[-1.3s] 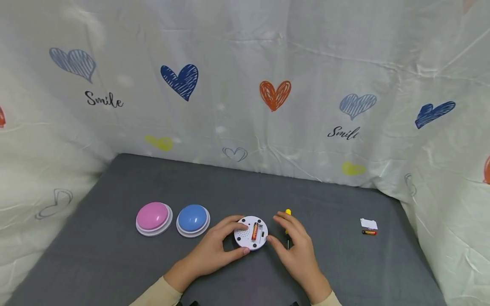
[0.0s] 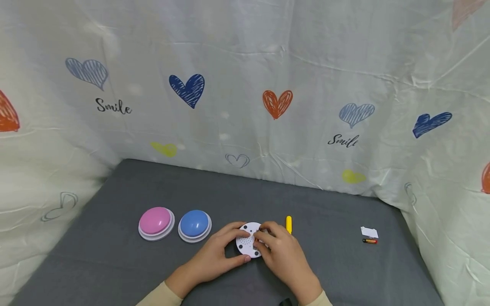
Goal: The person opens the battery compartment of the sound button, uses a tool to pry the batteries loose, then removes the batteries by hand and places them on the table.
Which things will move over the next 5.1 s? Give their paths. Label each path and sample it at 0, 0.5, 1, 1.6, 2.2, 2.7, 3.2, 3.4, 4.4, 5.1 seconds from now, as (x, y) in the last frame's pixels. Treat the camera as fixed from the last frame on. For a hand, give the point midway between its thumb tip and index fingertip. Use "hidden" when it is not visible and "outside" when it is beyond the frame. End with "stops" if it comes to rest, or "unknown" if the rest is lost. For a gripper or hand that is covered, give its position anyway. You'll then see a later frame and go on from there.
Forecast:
orange and black battery: (258, 238) (259, 237) (262, 234) (317, 226) (358, 233) (371, 242) hidden hidden (371, 247) (371, 247)
right hand: (239, 238) (242, 235) (247, 231) (298, 222) (337, 229) (351, 238) (350, 238) (353, 235) (268, 231) (241, 242)

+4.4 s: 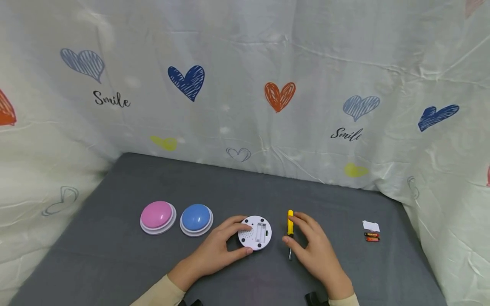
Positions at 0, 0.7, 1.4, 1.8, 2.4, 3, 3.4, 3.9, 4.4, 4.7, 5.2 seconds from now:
white round sound button: hidden (254, 234) (251, 211) (247, 192) (244, 181) stops
blue sound button with white base: (197, 219) (197, 219) (197, 219) (197, 219) (197, 219) (197, 219) (189, 225) (193, 228) (220, 235) (244, 244) (264, 257)
right hand: (269, 225) (242, 237) (238, 210) (234, 192) (232, 182) (212, 188) (184, 214) (182, 218) (207, 224) (227, 232) (246, 245)

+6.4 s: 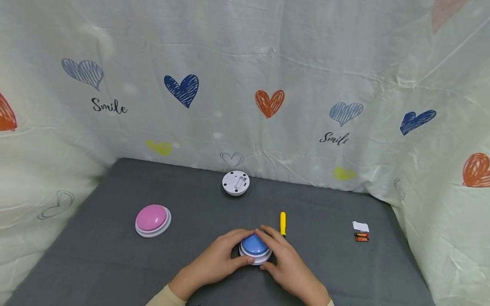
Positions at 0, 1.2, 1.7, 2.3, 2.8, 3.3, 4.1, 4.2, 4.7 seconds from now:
left hand: (241, 241) (235, 231) (234, 229) (236, 239) stops
right hand: (243, 245) (246, 237) (249, 234) (244, 238) (238, 245) (237, 250) (235, 250) stops

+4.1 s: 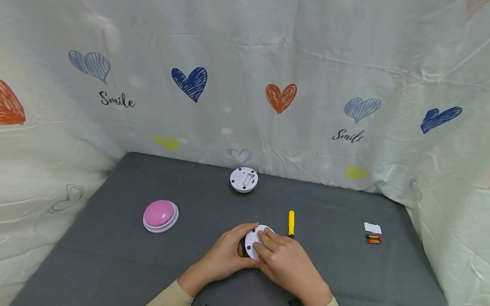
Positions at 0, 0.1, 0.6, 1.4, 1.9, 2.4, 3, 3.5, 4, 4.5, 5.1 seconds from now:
white battery cover: (257, 251) (257, 251) (258, 249) (262, 244) (273, 235) (290, 225) (327, 218) (338, 220) stops
right hand: (242, 249) (240, 251) (239, 250) (249, 243) (256, 239) (276, 225) (312, 218) (322, 219) (324, 219) (324, 217) (287, 216)

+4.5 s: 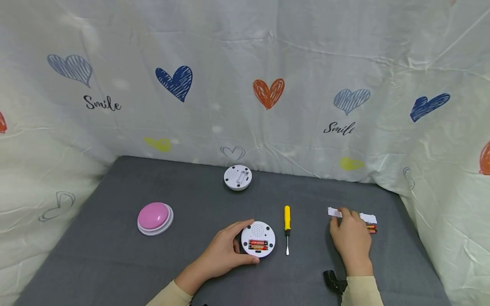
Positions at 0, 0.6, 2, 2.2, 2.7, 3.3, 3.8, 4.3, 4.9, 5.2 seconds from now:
yellow-handled screwdriver: (287, 226) (287, 226) (290, 213) (292, 211) (282, 225) (285, 229) (291, 228) (293, 228) (300, 228) (301, 228)
right hand: (319, 211) (282, 212) (273, 209) (274, 209) (263, 220) (266, 225) (273, 223) (277, 221) (283, 219) (284, 219)

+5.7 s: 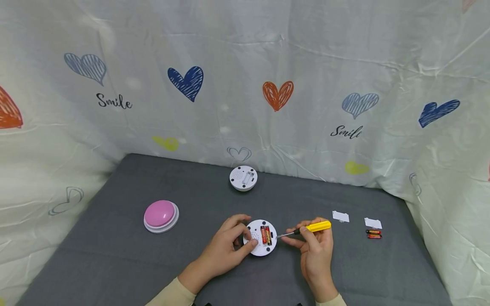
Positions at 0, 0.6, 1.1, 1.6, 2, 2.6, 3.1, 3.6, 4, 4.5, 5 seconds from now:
yellow-handled screwdriver: (309, 229) (299, 230) (292, 231) (298, 229) (301, 229) (308, 227) (315, 220) (309, 219) (298, 229) (294, 235) (293, 235)
left hand: (239, 239) (243, 247) (247, 247) (246, 249) (245, 247) (245, 246) (244, 244) (243, 243) stops
right hand: (289, 221) (279, 224) (273, 226) (276, 224) (280, 222) (286, 220) (294, 211) (288, 211) (280, 217) (275, 226) (271, 221)

